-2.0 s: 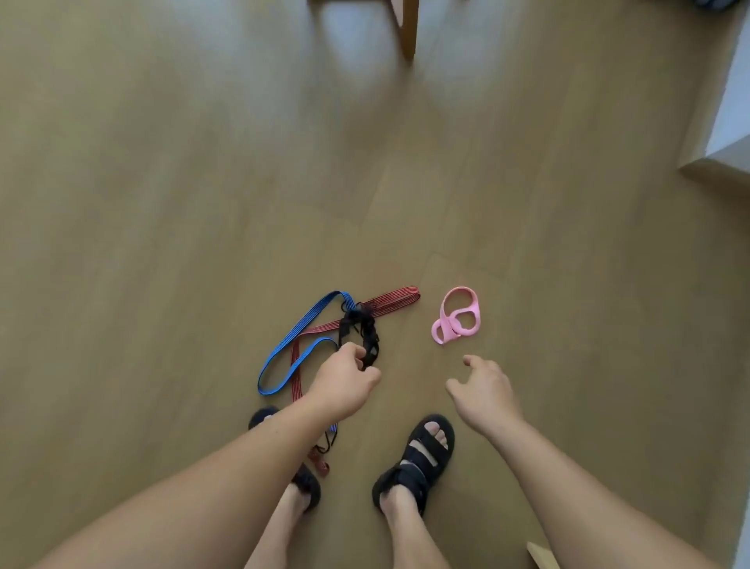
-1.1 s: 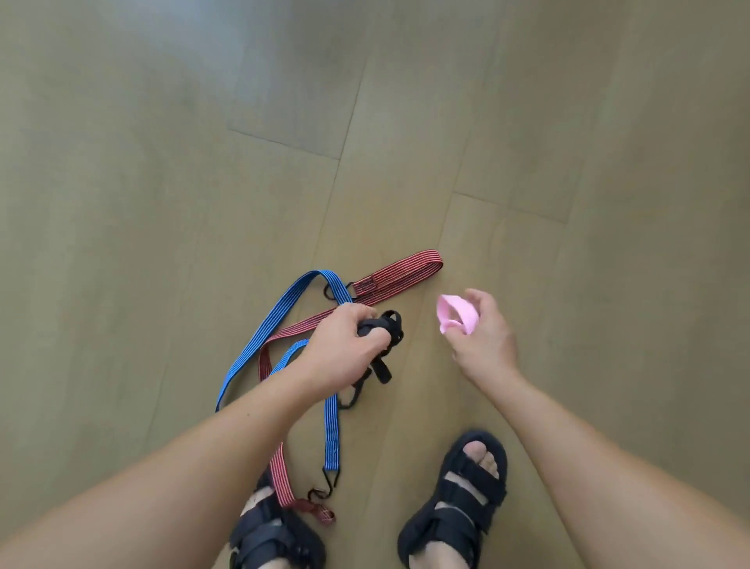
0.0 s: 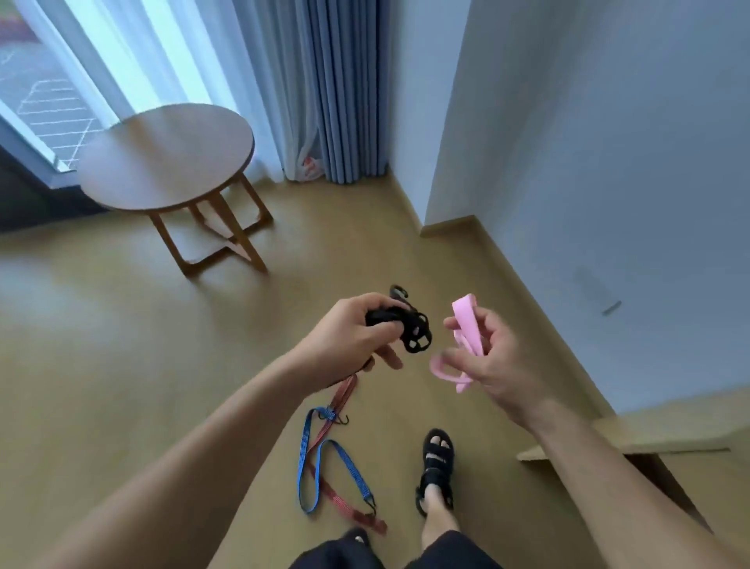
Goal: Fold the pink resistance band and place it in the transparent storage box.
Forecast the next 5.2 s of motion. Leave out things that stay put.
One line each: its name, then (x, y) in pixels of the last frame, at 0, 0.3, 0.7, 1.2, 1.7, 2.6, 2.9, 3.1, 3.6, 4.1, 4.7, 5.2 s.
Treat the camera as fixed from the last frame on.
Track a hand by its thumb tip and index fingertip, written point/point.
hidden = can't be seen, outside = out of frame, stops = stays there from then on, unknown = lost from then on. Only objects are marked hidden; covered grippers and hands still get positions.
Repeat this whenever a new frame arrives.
pink resistance band: (464, 343) (523, 464) outside outside outside outside outside stops
black bungee cord with hooks: (402, 321) (582, 431) outside hidden outside outside outside hidden hidden hidden hidden hidden
left hand: (394, 327)/(409, 316) (593, 421)/(600, 410) outside unknown
right hand: (437, 357)/(452, 318) (508, 455)/(522, 444) outside unknown

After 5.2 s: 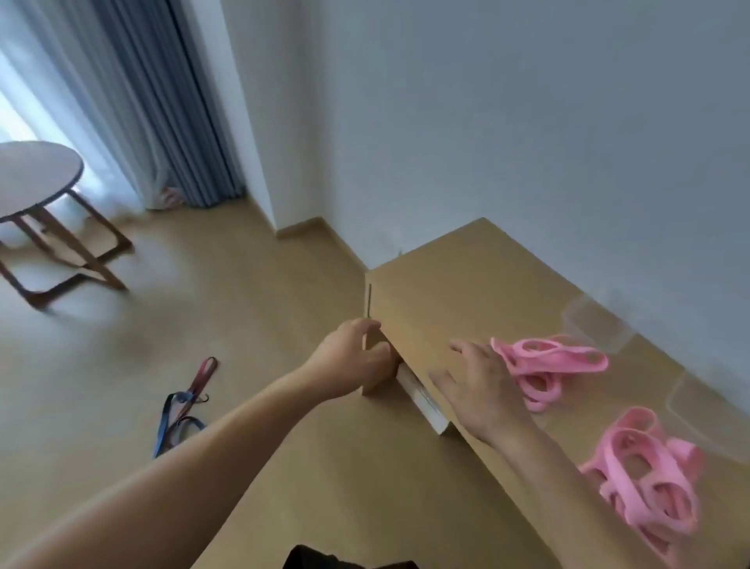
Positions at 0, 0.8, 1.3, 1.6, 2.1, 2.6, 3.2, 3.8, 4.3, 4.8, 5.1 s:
blue striped strap with hooks: (171, 422) (171, 422) (171, 422) (171, 422) (157, 427) (150, 424) (133, 445) (87, 396) outside (67, 210) (90, 207)
red striped strap with hooks: (195, 389) (195, 389) (195, 389) (195, 389) (195, 389) (195, 389) (188, 423) (126, 369) (82, 255) (91, 183) (121, 211)
left hand: (387, 343)/(377, 319) (77, 388)/(73, 389) (125, 425)/(124, 431) (150, 452)/(147, 456) (140, 447)/(138, 447) (165, 429)/(155, 431) (144, 446)/(147, 448) (103, 392)/(103, 401) outside/(3, 286) (82, 201)/(92, 214) (99, 175)/(102, 191)
right hand: (431, 363)/(447, 339) (146, 355)/(158, 338) (165, 400)/(170, 392) (176, 431)/(174, 424) (167, 420)/(160, 418) (154, 423)/(155, 421) (189, 427)/(185, 420) (130, 362)/(121, 366) (80, 225)/(63, 231) (81, 105)/(54, 128) (107, 156)/(95, 175)

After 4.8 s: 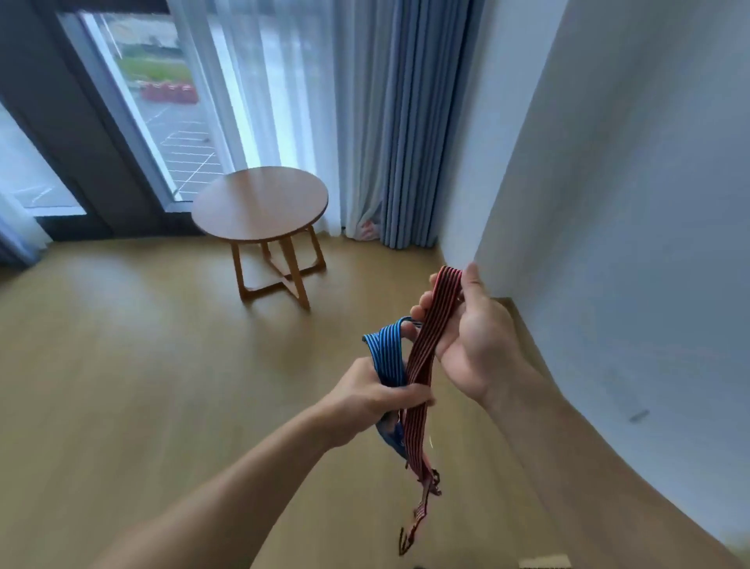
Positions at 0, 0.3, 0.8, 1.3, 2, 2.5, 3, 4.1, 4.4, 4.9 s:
blue striped strap with hooks: (388, 370) (415, 390) (502, 477) hidden hidden hidden hidden hidden hidden hidden
red striped strap with hooks: (427, 346) (451, 407) outside hidden hidden hidden hidden hidden hidden hidden
left hand: (430, 393)/(423, 396) (469, 373)/(466, 396) (591, 439)/(552, 444) unknown
right hand: (470, 266)/(427, 285) (498, 360)/(456, 362) outside unknown

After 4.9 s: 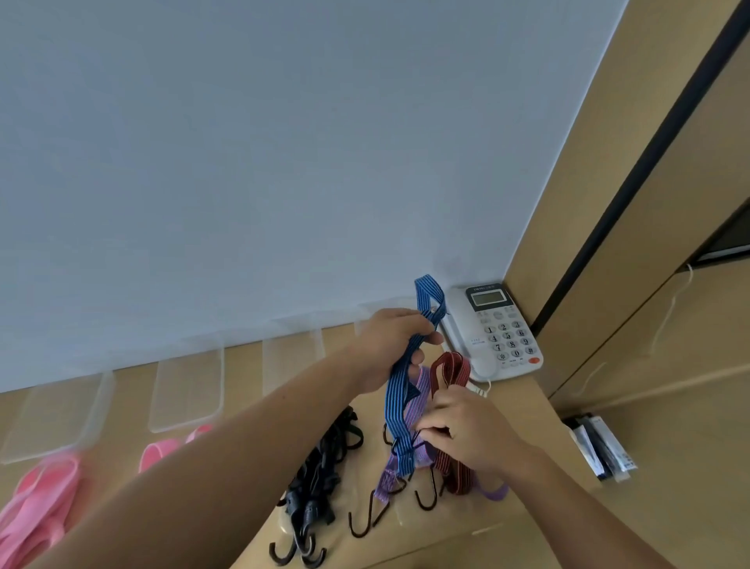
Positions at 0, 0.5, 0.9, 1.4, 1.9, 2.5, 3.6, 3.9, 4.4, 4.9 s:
blue striped strap with hooks: (405, 370) (432, 367) (412, 337) (444, 342) (437, 404) (443, 415) (399, 420) stops
red striped strap with hooks: (451, 405) (456, 427) (460, 409) (465, 455) (465, 455) (465, 455) (465, 455) hidden hidden hidden
pink resistance band: (37, 504) (37, 504) (37, 504) (37, 504) (37, 504) (37, 504) (37, 504) (37, 504) (12, 535) outside
left hand: (425, 330)/(433, 330) (453, 330)/(459, 340) (430, 288)/(437, 289) (448, 319)/(454, 325) (424, 443)/(421, 447) (422, 456)/(421, 407) outside outside outside outside
right hand: (418, 426)/(411, 427) (421, 432)/(431, 433) (442, 440)/(432, 437) (487, 337)/(421, 358) (439, 393)/(437, 396) (445, 418)/(465, 422) outside/(41, 517) outside outside outside

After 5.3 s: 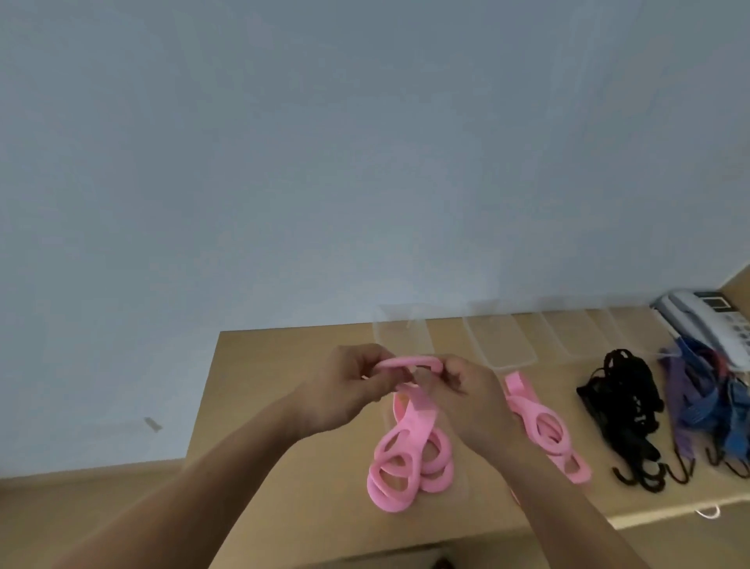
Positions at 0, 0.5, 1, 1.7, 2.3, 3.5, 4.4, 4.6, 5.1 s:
pink resistance band: (414, 428) (445, 418) (479, 421) (448, 403) (451, 393) (443, 390) (445, 394) (450, 393) (453, 397)
left hand: (400, 369)/(405, 376) (453, 334)/(456, 348) (490, 342)/(492, 357) (461, 337)/(464, 359) (469, 349)/(444, 346) (458, 344)/(444, 338) (463, 368)/(442, 336) (468, 368)/(472, 364) (462, 351)/(469, 366)
right hand: (419, 374)/(410, 372) (480, 323)/(463, 323) (487, 358)/(487, 333) (462, 347)/(458, 336) (469, 344)/(472, 343) (459, 354)/(459, 333) (472, 343)/(460, 349) (467, 352)/(467, 340) (456, 359)/(463, 341)

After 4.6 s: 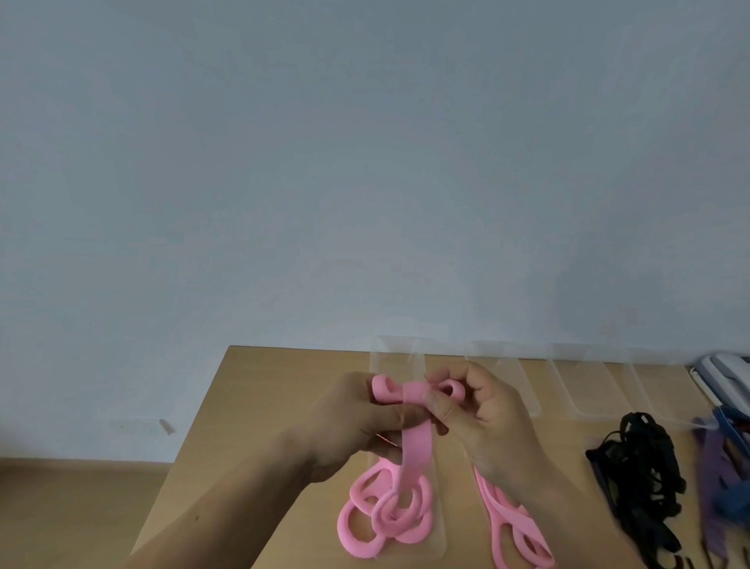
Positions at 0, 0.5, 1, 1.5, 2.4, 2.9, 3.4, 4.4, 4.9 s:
left hand: (425, 412)/(432, 409) (419, 394)/(429, 411) (421, 397)/(428, 397) (419, 411)/(417, 394) (414, 408)/(399, 382) (408, 422)/(397, 403) (419, 397)/(417, 403) (411, 422)/(405, 400) (412, 398)/(412, 395)
right hand: (424, 396)/(426, 384) (420, 402)/(424, 384) (419, 410)/(424, 377) (430, 402)/(423, 391) (409, 392)/(413, 375) (408, 404)/(410, 380) (409, 415)/(413, 385) (411, 397)/(409, 375) (411, 421)/(409, 386)

